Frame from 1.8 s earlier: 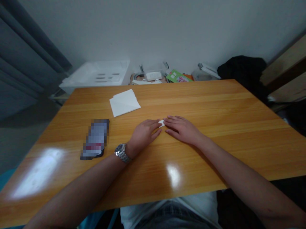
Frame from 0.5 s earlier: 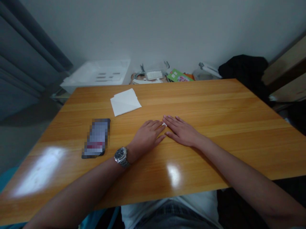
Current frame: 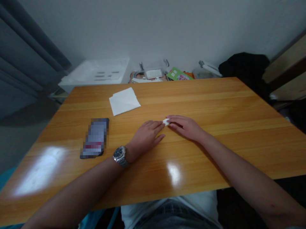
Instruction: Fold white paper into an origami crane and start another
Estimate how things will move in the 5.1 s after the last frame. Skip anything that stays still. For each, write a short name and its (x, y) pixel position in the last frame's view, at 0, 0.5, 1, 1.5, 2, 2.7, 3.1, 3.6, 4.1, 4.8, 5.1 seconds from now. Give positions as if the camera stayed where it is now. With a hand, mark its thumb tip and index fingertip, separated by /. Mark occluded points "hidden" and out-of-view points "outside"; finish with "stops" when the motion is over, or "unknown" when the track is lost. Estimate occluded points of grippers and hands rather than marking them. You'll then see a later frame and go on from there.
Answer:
left hand: (164, 135)/(165, 125) (162, 131)/(164, 126) (161, 128)/(163, 126) (161, 129)/(163, 126) (164, 134)/(167, 128) (163, 131)/(166, 126) (162, 131)/(166, 127) (164, 131)/(165, 126) (163, 132)/(163, 124) (162, 124)/(159, 124) (163, 124)/(159, 124)
right hand: (171, 126)/(166, 122) (170, 128)/(164, 123) (169, 131)/(164, 125) (169, 131)/(164, 124) (167, 134)/(163, 119) (170, 131)/(167, 117) (170, 129)/(167, 117) (169, 129)/(165, 123) (168, 131)/(165, 120) (167, 131)/(164, 127) (166, 128)/(166, 129)

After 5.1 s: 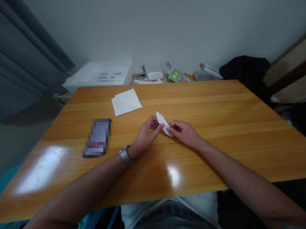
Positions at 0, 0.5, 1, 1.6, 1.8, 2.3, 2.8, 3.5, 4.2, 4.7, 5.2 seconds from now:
left hand: (164, 125)/(160, 125) (166, 126)/(164, 128) (164, 124)/(163, 128) (165, 125)/(163, 129) (164, 124)/(162, 129) (163, 123)/(158, 116) (167, 129)/(168, 126) (163, 124)/(160, 123) (164, 126)/(162, 123) (165, 129)/(165, 123) (163, 125)/(163, 124)
right hand: (167, 129)/(167, 130) (167, 130)/(167, 132) (167, 130)/(167, 132) (167, 130)/(167, 132) (167, 130)/(167, 132) (166, 132)/(166, 130) (168, 127)/(173, 125) (169, 126)/(170, 125) (169, 127)/(170, 127) (170, 126)/(172, 126) (169, 128)/(169, 121)

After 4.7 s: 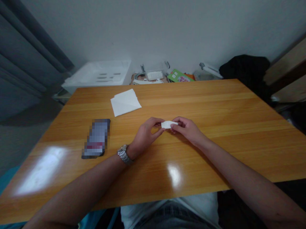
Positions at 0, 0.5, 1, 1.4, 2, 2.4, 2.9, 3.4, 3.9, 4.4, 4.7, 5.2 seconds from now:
left hand: (165, 129)/(164, 123) (163, 125)/(162, 124) (163, 126)/(163, 126) (165, 128)/(164, 127) (164, 127)/(163, 127) (164, 127)/(163, 127) (164, 126)/(162, 130) (164, 126)/(162, 130) (165, 129)/(165, 122) stops
right hand: (170, 126)/(171, 126) (168, 128)/(169, 121) (168, 128)/(168, 126) (168, 128)/(168, 126) (169, 126)/(168, 126) (169, 127)/(168, 131) (171, 123)/(168, 131) (168, 128)/(166, 126) (172, 123)/(170, 122) (171, 125)/(169, 120) (170, 129)/(166, 123) (171, 127)/(167, 122)

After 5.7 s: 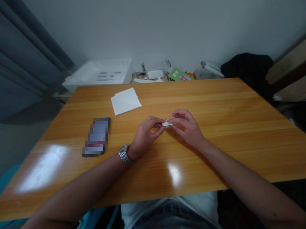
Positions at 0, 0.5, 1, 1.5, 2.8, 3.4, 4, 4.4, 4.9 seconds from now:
left hand: (164, 128)/(165, 124) (166, 129)/(167, 122) (167, 130)/(167, 123) (166, 128)/(166, 122) (165, 126)/(164, 125) (164, 126)/(163, 125) (167, 128)/(165, 127) (169, 131)/(166, 129) (169, 132)/(165, 134)
right hand: (172, 125)/(167, 122) (171, 125)/(171, 124) (169, 128)/(171, 127) (169, 127)/(167, 127) (171, 125)/(170, 123) (169, 125)/(170, 122) (169, 126)/(169, 123) (169, 127)/(170, 122) (169, 126)/(171, 130)

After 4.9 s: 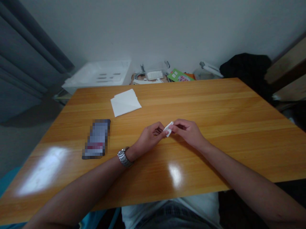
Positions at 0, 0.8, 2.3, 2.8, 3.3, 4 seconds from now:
folded white origami paper: (168, 128) (169, 132) (165, 122) stops
left hand: (169, 133)/(165, 135) (171, 136)/(167, 140) (168, 140)/(169, 126) (167, 138)/(166, 125) (168, 140)/(167, 127) (167, 139)/(167, 129)
right hand: (169, 127)/(170, 130) (169, 129)/(170, 134) (170, 127)/(164, 119) (169, 130)/(164, 119) (168, 134)/(162, 121) (167, 130)/(163, 118)

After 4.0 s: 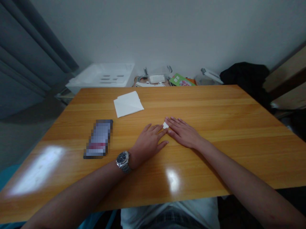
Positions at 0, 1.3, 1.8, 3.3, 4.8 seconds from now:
left hand: (167, 142)/(168, 131) (163, 132)/(163, 126) (163, 132)/(163, 129) (163, 132)/(163, 132) (164, 135)/(164, 133)
right hand: (169, 133)/(164, 121) (166, 134)/(164, 128) (166, 133)/(165, 124) (167, 132)/(166, 130) (167, 135)/(164, 135)

